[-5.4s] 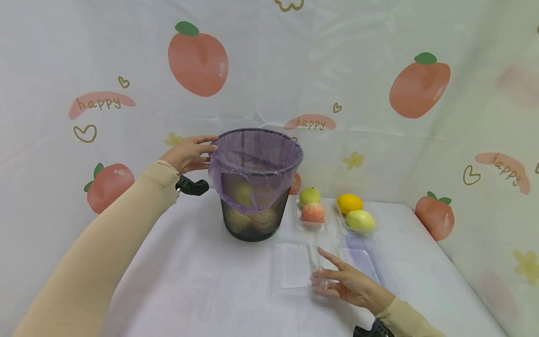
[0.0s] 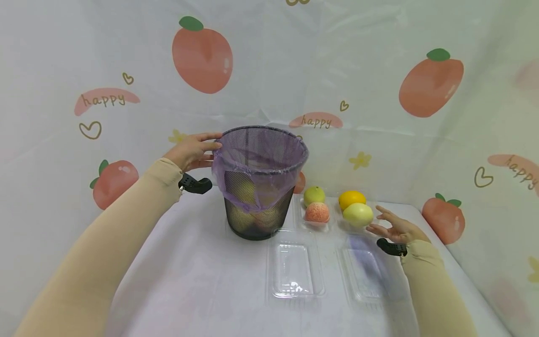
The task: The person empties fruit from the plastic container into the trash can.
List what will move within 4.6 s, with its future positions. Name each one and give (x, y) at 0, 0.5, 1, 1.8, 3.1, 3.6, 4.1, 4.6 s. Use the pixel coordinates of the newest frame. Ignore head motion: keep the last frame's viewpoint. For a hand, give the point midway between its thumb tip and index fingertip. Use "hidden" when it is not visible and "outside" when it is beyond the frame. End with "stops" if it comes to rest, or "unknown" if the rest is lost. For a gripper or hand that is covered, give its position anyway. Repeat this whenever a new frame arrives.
clear plastic container: hidden hidden (362, 192) (355, 157) (330, 118) (320, 115) (312, 114) (307, 112)
orange: hidden hidden (359, 179) (351, 141) (325, 104) (315, 103) (307, 102) (300, 102)
pale yellow apple: hidden hidden (365, 196) (354, 161) (326, 129) (318, 127) (312, 126) (308, 127)

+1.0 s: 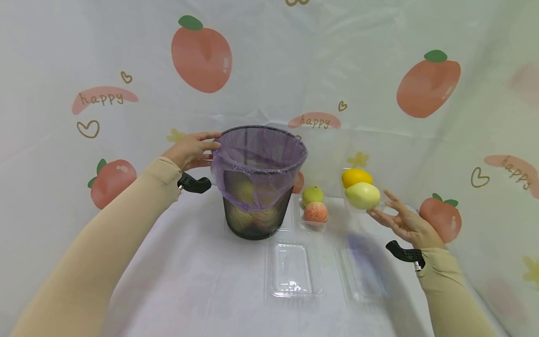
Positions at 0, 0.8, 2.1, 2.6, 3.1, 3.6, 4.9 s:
clear plastic container: (360, 192) (353, 157) (329, 118) (319, 115) (312, 114) (307, 111) (303, 109)
orange: (357, 179) (350, 141) (324, 104) (314, 103) (307, 102) (299, 102) (294, 101)
pale yellow apple: (363, 196) (352, 161) (325, 129) (317, 127) (311, 126) (307, 126) (303, 125)
right hand: (387, 195) (380, 160) (348, 116) (335, 112) (326, 110) (320, 110) (314, 110)

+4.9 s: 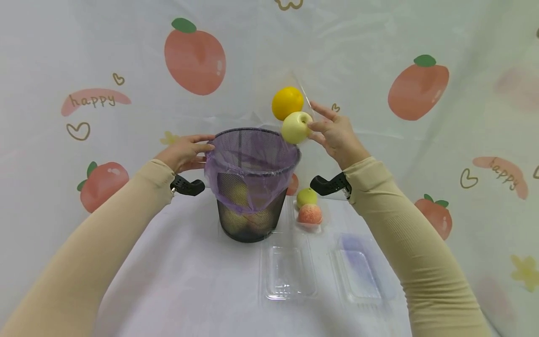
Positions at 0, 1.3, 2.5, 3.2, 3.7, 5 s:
clear plastic container: (296, 110) (296, 102) (353, 163) (352, 209) (351, 217) (350, 216)
orange: (288, 103) (258, 191) stops
pale yellow apple: (296, 127) hidden (254, 175) stops
right hand: (307, 112) (311, 105) (380, 164) (373, 208) (375, 215) (384, 214)

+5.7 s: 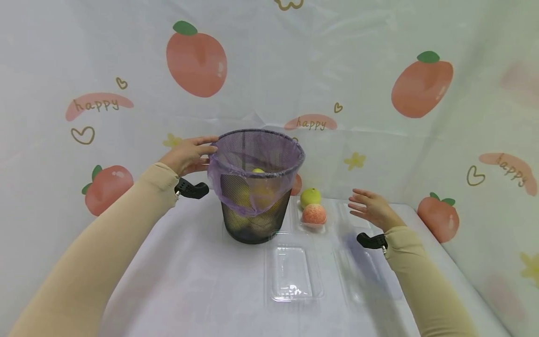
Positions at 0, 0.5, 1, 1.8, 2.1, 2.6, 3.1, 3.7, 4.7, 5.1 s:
clear plastic container: (312, 215) (312, 215) (312, 215) (313, 215) (313, 214) (310, 212) (307, 210) (307, 208) (327, 185) (337, 167)
green pear: (311, 198) (311, 198) (311, 198) (311, 197) (310, 197) (309, 196) (306, 195) (305, 194) (325, 172) (335, 154)
red apple: (314, 214) (314, 214) (314, 214) (314, 215) (314, 214) (310, 213) (307, 211) (307, 210) (326, 190) (335, 172)
right hand: (354, 194) (338, 207) (328, 216) (330, 219) (329, 218) (329, 213) (328, 209) (329, 206) (352, 187) (363, 168)

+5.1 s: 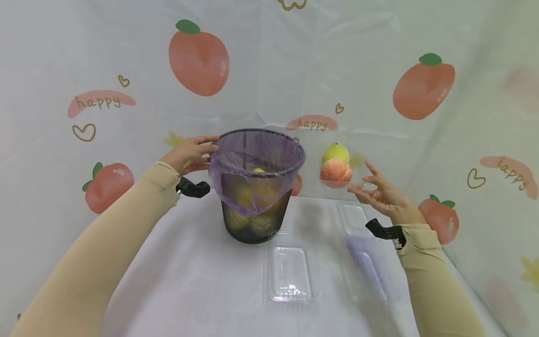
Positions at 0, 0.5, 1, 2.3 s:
clear plastic container: (338, 168) (341, 145) (334, 129) (309, 121)
green pear: (336, 154) (339, 130) (331, 113) (306, 111)
red apple: (336, 172) (338, 149) (329, 135) (305, 135)
right hand: (364, 169) (368, 143) (358, 124) (323, 115)

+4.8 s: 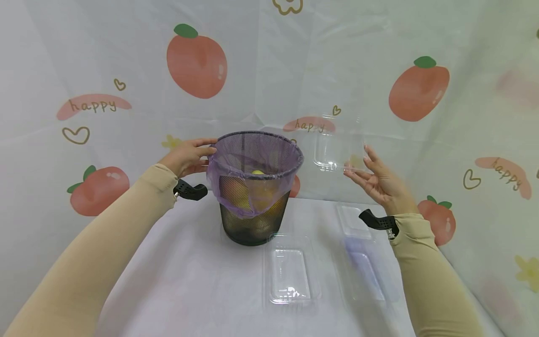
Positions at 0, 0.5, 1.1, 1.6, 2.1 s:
clear plastic container: (338, 147) (321, 189) (305, 212) (305, 216) (304, 217)
right hand: (364, 152) (343, 189) (326, 207) (325, 214) (325, 218)

